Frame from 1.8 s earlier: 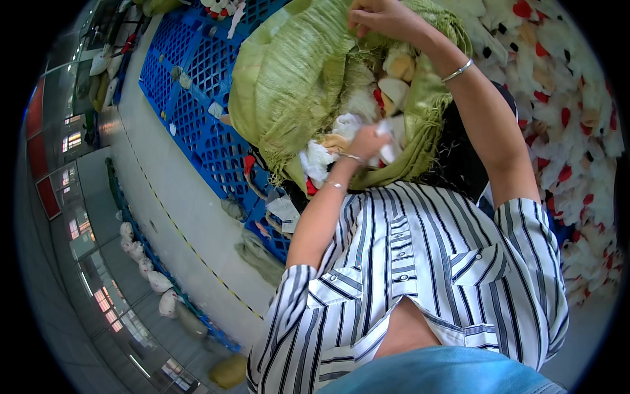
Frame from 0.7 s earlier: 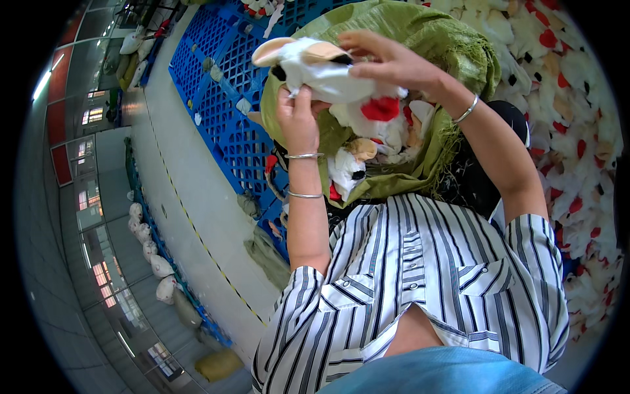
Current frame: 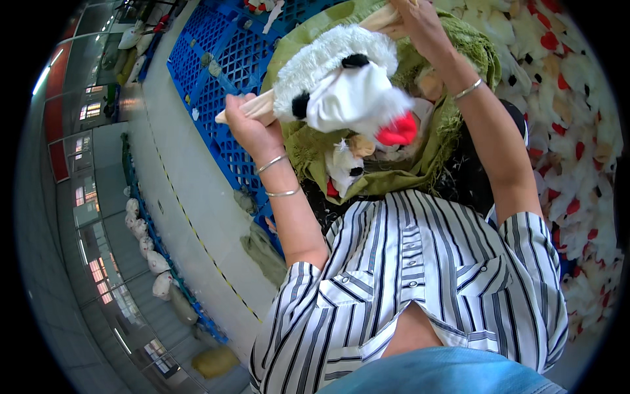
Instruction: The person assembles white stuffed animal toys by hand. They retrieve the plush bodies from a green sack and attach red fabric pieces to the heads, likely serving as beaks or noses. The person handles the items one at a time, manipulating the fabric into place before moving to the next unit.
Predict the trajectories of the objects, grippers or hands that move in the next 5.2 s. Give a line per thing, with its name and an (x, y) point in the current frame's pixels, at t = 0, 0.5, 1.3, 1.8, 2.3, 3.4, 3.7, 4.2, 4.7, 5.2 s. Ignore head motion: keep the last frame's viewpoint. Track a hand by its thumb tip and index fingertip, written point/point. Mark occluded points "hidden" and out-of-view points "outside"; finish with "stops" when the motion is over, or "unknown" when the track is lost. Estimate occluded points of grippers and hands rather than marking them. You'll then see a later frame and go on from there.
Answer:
white plush lamb skin with red paws: (342, 84) (345, 99) (362, 142) (361, 138) (379, 147) (356, 113) (354, 119) (371, 118) (330, 126) (345, 104)
left hand: (226, 98)/(240, 108) (219, 113)/(244, 118) (326, 142)/(324, 136) (320, 117)/(315, 121) (387, 129)/(387, 122) (312, 84)/(330, 83) (318, 86)/(337, 92) (359, 112)/(358, 105) (258, 60)/(256, 39) (324, 84)/(341, 85)
right hand: outside/(392, 10) outside/(384, 5) (389, 108)/(380, 104) (377, 104)/(371, 102) (372, 46)/(365, 56) (362, 106)/(355, 91) (357, 102)/(349, 97) (371, 30)/(372, 45) (359, 64)/(355, 70) (360, 96)/(340, 78)

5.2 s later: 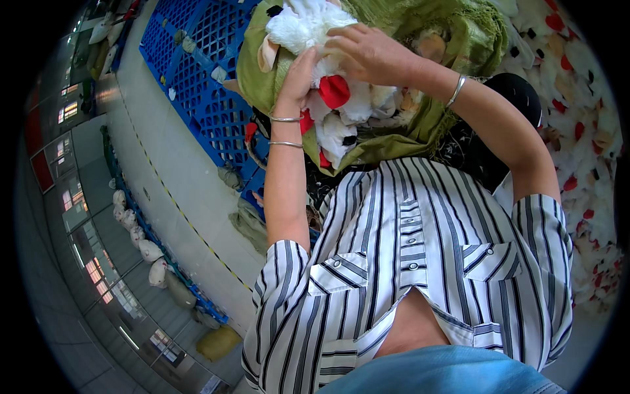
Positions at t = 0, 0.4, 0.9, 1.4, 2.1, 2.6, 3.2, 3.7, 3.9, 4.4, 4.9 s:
white plush lamb skin with red paws: (335, 69) (347, 62) (352, 62) (358, 63) (357, 68) (358, 57) (360, 60) (362, 56) (360, 53) (342, 65) (341, 56)
left hand: (310, 49)/(328, 49) (321, 54)/(312, 35) (320, 38)/(315, 30) (342, 34)/(330, 31) (344, 48)/(341, 42) (303, 36)/(297, 37) (333, 27)/(332, 27) (323, 88)/(312, 66) (289, 103)/(286, 95) (288, 58)/(284, 51) (314, 61)/(312, 50)
right hand: (351, 60)/(329, 41) (345, 39)/(341, 22) (360, 24)/(360, 7) (347, 32)/(335, 19) (348, 46)/(347, 42) (362, 2)/outside (361, 9)/(376, 11) outside outside (332, 44)/(327, 35) (333, 51)/(336, 41)

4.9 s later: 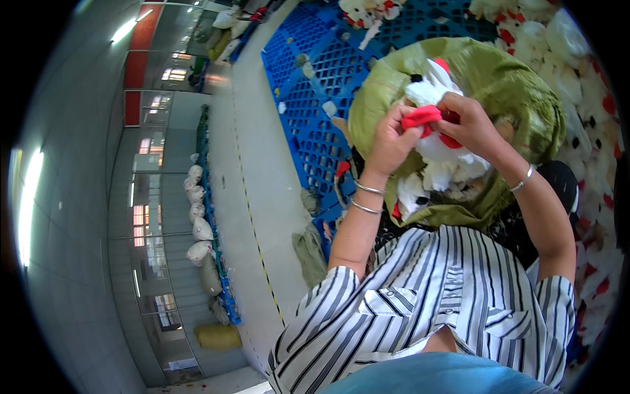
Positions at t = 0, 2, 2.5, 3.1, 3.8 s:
white plush lamb skin with red paws: (441, 128) (460, 129) (464, 133) (462, 139) (513, 114)
left hand: (420, 127)/(422, 117) (394, 116)/(397, 111) (460, 173)/(461, 171) (396, 146)/(412, 143) (445, 215)/(447, 216)
right hand: (436, 123)/(440, 115) (492, 79)/(484, 81) (472, 150)/(473, 154) (519, 126)/(511, 132) (551, 96)/(552, 88)

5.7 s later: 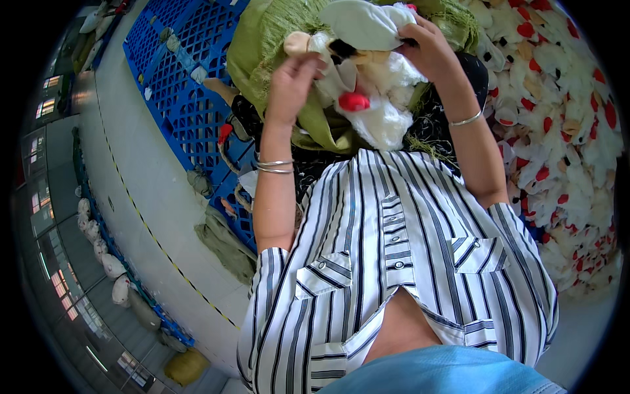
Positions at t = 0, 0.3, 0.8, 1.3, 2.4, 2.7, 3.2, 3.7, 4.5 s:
white plush lamb skin with red paws: (379, 54) (378, 65) (353, 112) (360, 88) (350, 93) (353, 91) (372, 61) (370, 38) (372, 41)
left hand: (320, 64)/(320, 56) (335, 67)/(337, 51) (313, 48)/(324, 40) (223, 55)/(233, 80) (305, 61)/(313, 56) (309, 59)/(317, 51) outside (328, 72)/(323, 62) (346, 50)/(343, 39)
right hand: (393, 40)/(391, 31) (363, 87)/(354, 88) (348, 97)/(332, 76) outside (365, 74)/(365, 60) (356, 77)/(353, 72) outside (397, 50)/(396, 47) (370, 50)/(361, 34)

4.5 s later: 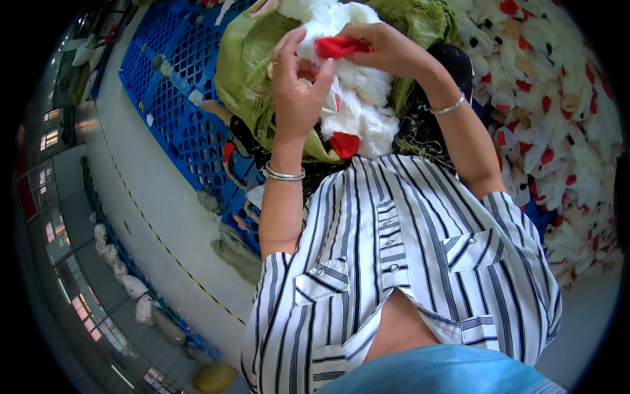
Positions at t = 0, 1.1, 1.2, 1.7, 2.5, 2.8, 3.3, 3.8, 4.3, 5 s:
white plush lamb skin with red paws: (349, 49) (341, 63) (339, 62) (339, 61) (335, 51) (339, 45) (342, 46) (336, 49) (338, 46) (315, 62)
left hand: (323, 63)/(319, 53) (291, 66)/(285, 60) (294, 69)/(287, 62) (316, 70)/(301, 75) (310, 64)/(312, 60) (330, 70)/(329, 66) (324, 63)/(322, 60) (317, 71)/(313, 64) (296, 82)/(297, 68) (192, 112)/(195, 105)
right hand: (348, 59)/(337, 43) (347, 47)/(342, 41) (346, 46)/(340, 40) (332, 63)/(328, 54) (354, 50)/(358, 52) (336, 70)/(338, 68) (342, 74)/(336, 75) (348, 47)/(344, 36) (325, 72)/(321, 62) (393, 26)/(387, 24)

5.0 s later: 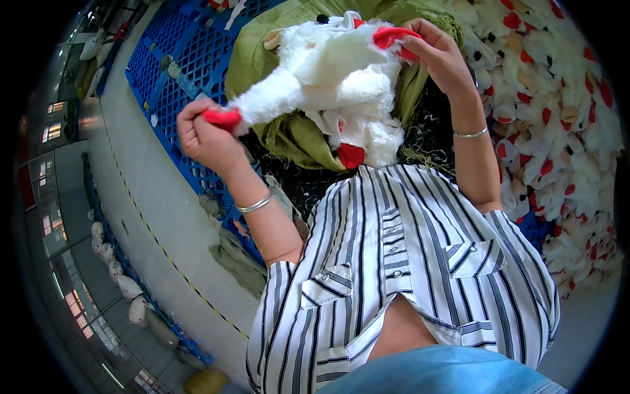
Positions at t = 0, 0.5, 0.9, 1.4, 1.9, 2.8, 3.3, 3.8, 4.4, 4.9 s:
white plush lamb skin with red paws: (330, 69) (355, 75) (356, 76) (354, 69) (360, 82) (348, 86) (324, 65) (318, 74) (357, 89) (398, 77)
left hand: (206, 110)/(209, 103) (356, 70)/(346, 55) (333, 53)/(335, 52) (360, 68)/(360, 67) (342, 55)/(337, 53) (289, 61)/(291, 52) (116, 154)/(138, 166) (107, 64)/(110, 68) (355, 136)/(347, 128) (259, 126)/(269, 134)
right hand: (404, 38)/(399, 37) (388, 52)/(374, 35) (390, 59)/(396, 54) (361, 60)/(360, 47) (375, 60)/(354, 55) (374, 51)/(353, 17) outside outside (378, 90)/(375, 101) (423, 40)/(412, 39)

